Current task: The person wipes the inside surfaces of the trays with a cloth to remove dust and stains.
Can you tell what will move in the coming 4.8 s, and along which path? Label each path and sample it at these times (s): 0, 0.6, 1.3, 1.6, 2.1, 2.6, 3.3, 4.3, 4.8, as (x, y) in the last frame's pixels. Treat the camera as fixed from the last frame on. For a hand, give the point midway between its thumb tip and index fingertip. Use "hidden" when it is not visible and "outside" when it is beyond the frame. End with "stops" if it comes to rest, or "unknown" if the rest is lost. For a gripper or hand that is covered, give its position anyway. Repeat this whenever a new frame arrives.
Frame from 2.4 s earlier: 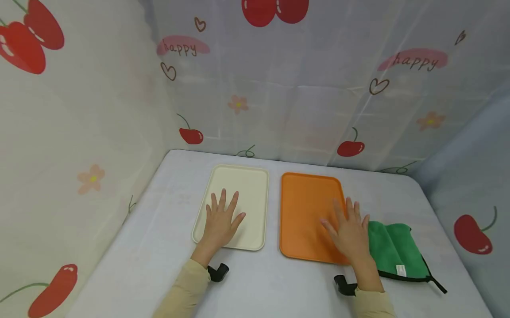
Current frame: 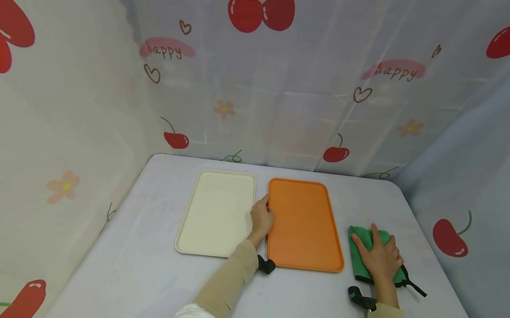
orange tray: (303, 223) (305, 222) (305, 221) (304, 219) (299, 213) (301, 209) (309, 221) stops
green cloth: (375, 255) (375, 255) (375, 255) (375, 255) (372, 253) (373, 252) (390, 245) (362, 193) (351, 187)
left hand: (272, 201) (278, 202) (277, 201) (275, 200) (268, 195) (267, 189) (271, 193) (272, 198) (271, 197)

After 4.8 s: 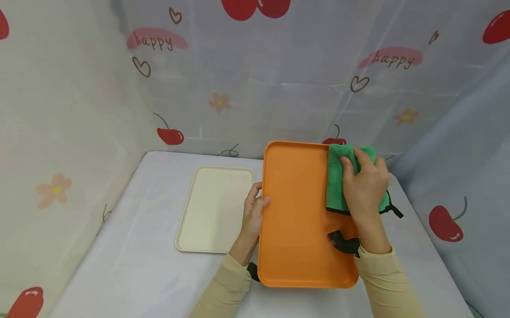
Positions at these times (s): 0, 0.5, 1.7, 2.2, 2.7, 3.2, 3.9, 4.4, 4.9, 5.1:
green cloth: (354, 179) (345, 180) (298, 182) (299, 182) (305, 182) (335, 184) (346, 187) (338, 187) (336, 187) (333, 187)
right hand: (350, 153) (341, 154) (287, 157) (289, 157) (297, 157) (332, 158) (347, 161) (337, 161) (334, 162) (332, 161)

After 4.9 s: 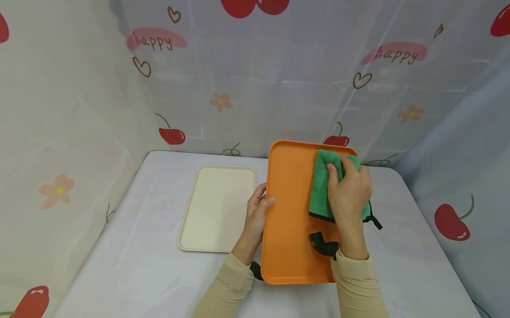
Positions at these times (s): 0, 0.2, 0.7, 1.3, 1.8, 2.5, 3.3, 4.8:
green cloth: (337, 186) (335, 186) (314, 187) (302, 192) (302, 193) (318, 192) (345, 193) (302, 199)
right hand: (336, 160) (333, 160) (308, 159) (291, 165) (290, 165) (312, 165) (346, 166) (294, 172)

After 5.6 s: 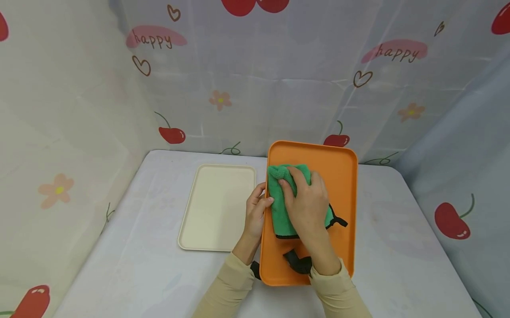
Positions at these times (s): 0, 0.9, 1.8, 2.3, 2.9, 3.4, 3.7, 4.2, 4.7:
green cloth: (296, 201) (334, 202) (338, 203) (321, 205) (295, 209) (295, 210) (297, 210) (318, 213) (346, 213)
right hand: (287, 174) (330, 175) (340, 177) (322, 178) (288, 181) (287, 183) (288, 183) (312, 185) (344, 183)

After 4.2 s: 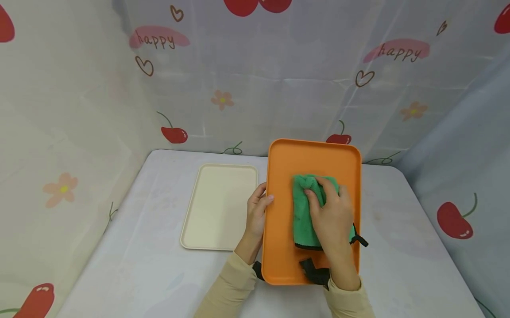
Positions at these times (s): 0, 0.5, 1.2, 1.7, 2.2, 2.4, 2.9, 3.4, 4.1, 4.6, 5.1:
green cloth: (320, 212) (348, 212) (341, 211) (315, 212) (295, 214) (295, 215) (294, 214) (308, 216) (344, 218) (337, 217) (313, 218)
right hand: (314, 184) (346, 183) (343, 184) (310, 183) (283, 186) (284, 187) (283, 187) (300, 188) (344, 189) (340, 189) (308, 190)

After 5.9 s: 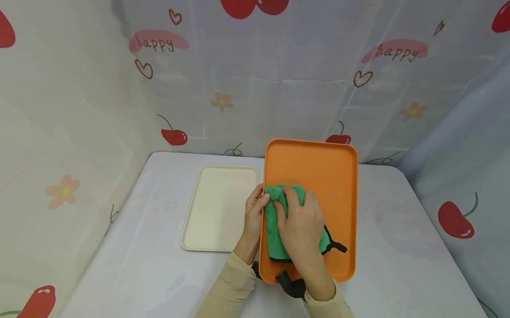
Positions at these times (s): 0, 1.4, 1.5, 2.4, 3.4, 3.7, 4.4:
green cloth: (292, 223) (345, 223) (345, 223) (306, 228) (291, 234) (302, 234) (343, 235)
right hand: (282, 194) (345, 194) (346, 195) (299, 200) (279, 207) (293, 206) (344, 207)

